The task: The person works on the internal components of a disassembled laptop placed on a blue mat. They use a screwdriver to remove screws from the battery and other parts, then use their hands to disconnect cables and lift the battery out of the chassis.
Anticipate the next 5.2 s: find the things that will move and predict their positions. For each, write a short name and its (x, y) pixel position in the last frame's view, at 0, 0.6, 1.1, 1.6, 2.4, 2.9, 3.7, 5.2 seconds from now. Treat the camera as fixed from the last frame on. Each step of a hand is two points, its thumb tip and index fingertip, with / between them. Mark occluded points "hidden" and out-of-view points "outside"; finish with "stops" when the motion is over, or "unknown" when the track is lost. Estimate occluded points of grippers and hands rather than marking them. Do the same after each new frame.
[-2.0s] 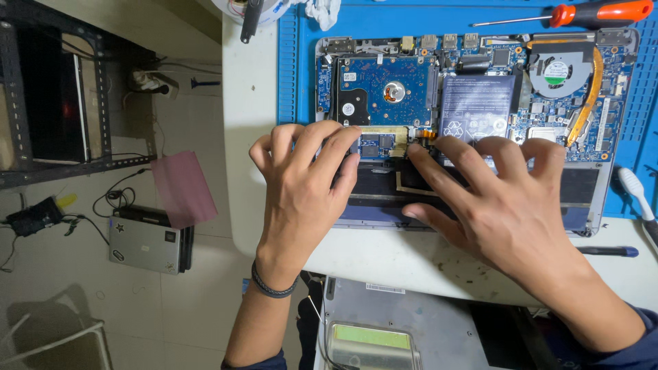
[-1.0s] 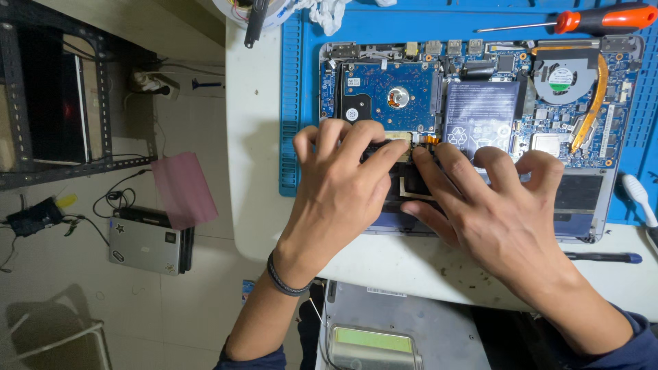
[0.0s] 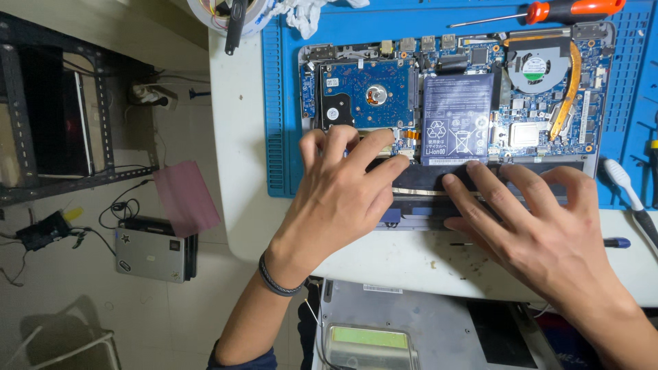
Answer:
left hand: (380, 174)/(399, 168) (375, 181)/(395, 164) (347, 216)/(343, 201) (345, 204)/(345, 216) (380, 176)/(381, 181) (381, 169)/(383, 178) (348, 218)/(349, 212) (374, 228)/(372, 233)
right hand: (452, 214)/(450, 178) (412, 205)/(414, 153) (410, 168)/(410, 154) (396, 145)/(424, 163) (409, 157)/(407, 150) (414, 153)/(416, 152) (398, 159)/(405, 182) (430, 145)/(427, 170)

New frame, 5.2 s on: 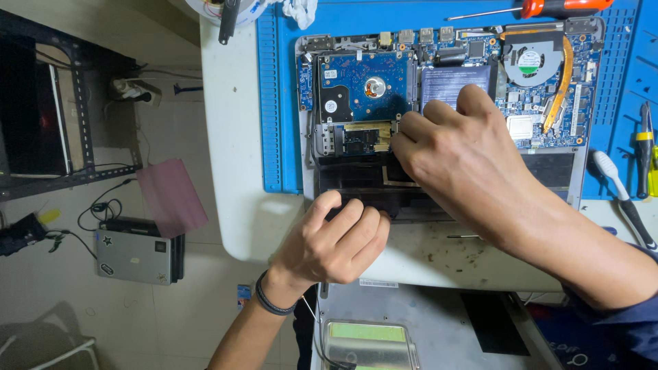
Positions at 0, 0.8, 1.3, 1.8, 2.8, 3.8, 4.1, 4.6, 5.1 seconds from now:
left hand: (380, 219)/(376, 225) (379, 222)/(376, 224) (378, 224)/(374, 225) (375, 224)/(371, 226) (384, 202)/(382, 209) (385, 125)/(401, 161) (381, 123)/(399, 161) (385, 123)/(401, 160) (389, 118)/(407, 162)
right hand: (432, 136)/(429, 161) (413, 139)/(421, 159) (415, 138)/(429, 152) (427, 134)/(433, 154) (500, 224)/(519, 180) (521, 213)/(569, 177) (522, 213)/(577, 178) (521, 213)/(569, 183) (520, 213)/(567, 183)

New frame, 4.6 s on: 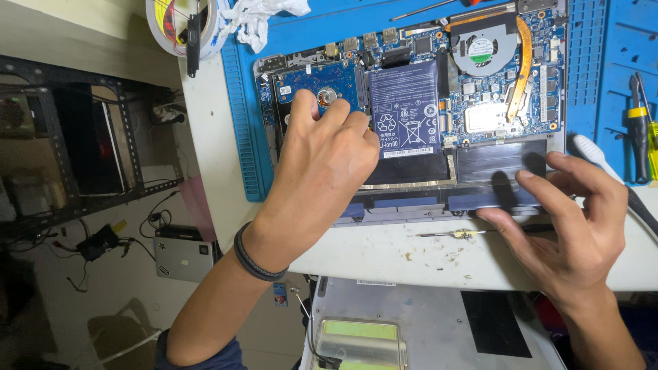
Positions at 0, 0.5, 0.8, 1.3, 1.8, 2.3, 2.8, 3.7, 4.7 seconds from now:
left hand: (328, 133)/(345, 167) (330, 128)/(349, 168) (327, 131)/(348, 170) (325, 135)/(344, 170) (339, 129)/(356, 168) (286, 179)/(290, 165) (311, 208)/(293, 175) (317, 213)/(297, 195) (313, 218)/(296, 212)
right hand: (484, 209)/(527, 175) (483, 209)/(525, 176) (483, 208)/(526, 175) (482, 209)/(526, 175) (484, 207)/(524, 178) (485, 214)/(522, 173) (426, 158)/(432, 127) (471, 148)/(429, 126) (462, 167)/(441, 153)

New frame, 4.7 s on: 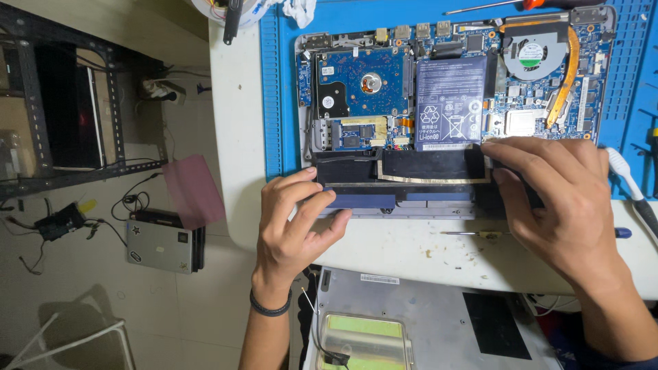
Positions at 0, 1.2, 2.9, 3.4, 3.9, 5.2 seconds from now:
thin precision screwdriver with black and blue handle: (506, 233) (506, 233) (506, 233) (506, 233) (519, 248) outside
left hand: (348, 206)/(331, 197) (376, 172)/(365, 150) (373, 210)/(370, 191) (360, 217)/(357, 212) (326, 237)/(326, 225) (349, 228)/(346, 217)
right hand: (504, 167)/(487, 151) (519, 162)/(503, 147) outside unknown

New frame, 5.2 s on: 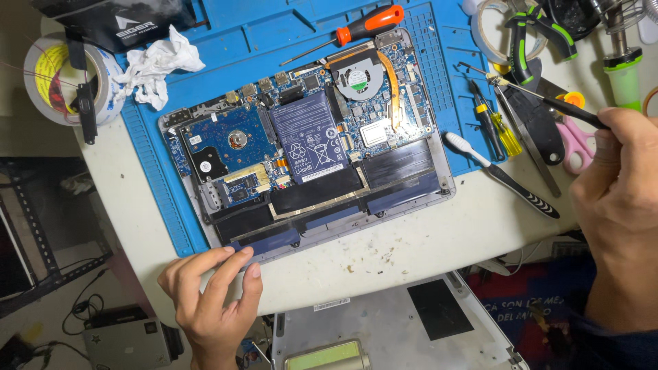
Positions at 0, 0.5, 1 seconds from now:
thin precision screwdriver with black and blue handle: (540, 97) (515, 159) (499, 200)
left hand: (253, 261)/(248, 252) (269, 238)/(255, 217) (327, 224)/(333, 218)

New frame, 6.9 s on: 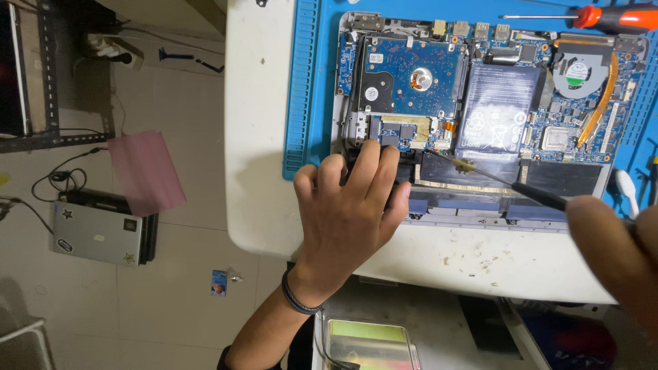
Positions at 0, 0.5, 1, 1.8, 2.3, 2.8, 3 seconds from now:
thin precision screwdriver with black and blue handle: hidden hidden (447, 177) (461, 185) (509, 180) (476, 191) hidden
left hand: (404, 178)/(390, 150) (417, 190)/(407, 158) (419, 198)/(412, 161) (417, 206)/(410, 162) (417, 206)/(410, 169) (422, 206)/(414, 159) (412, 207)/(406, 198)

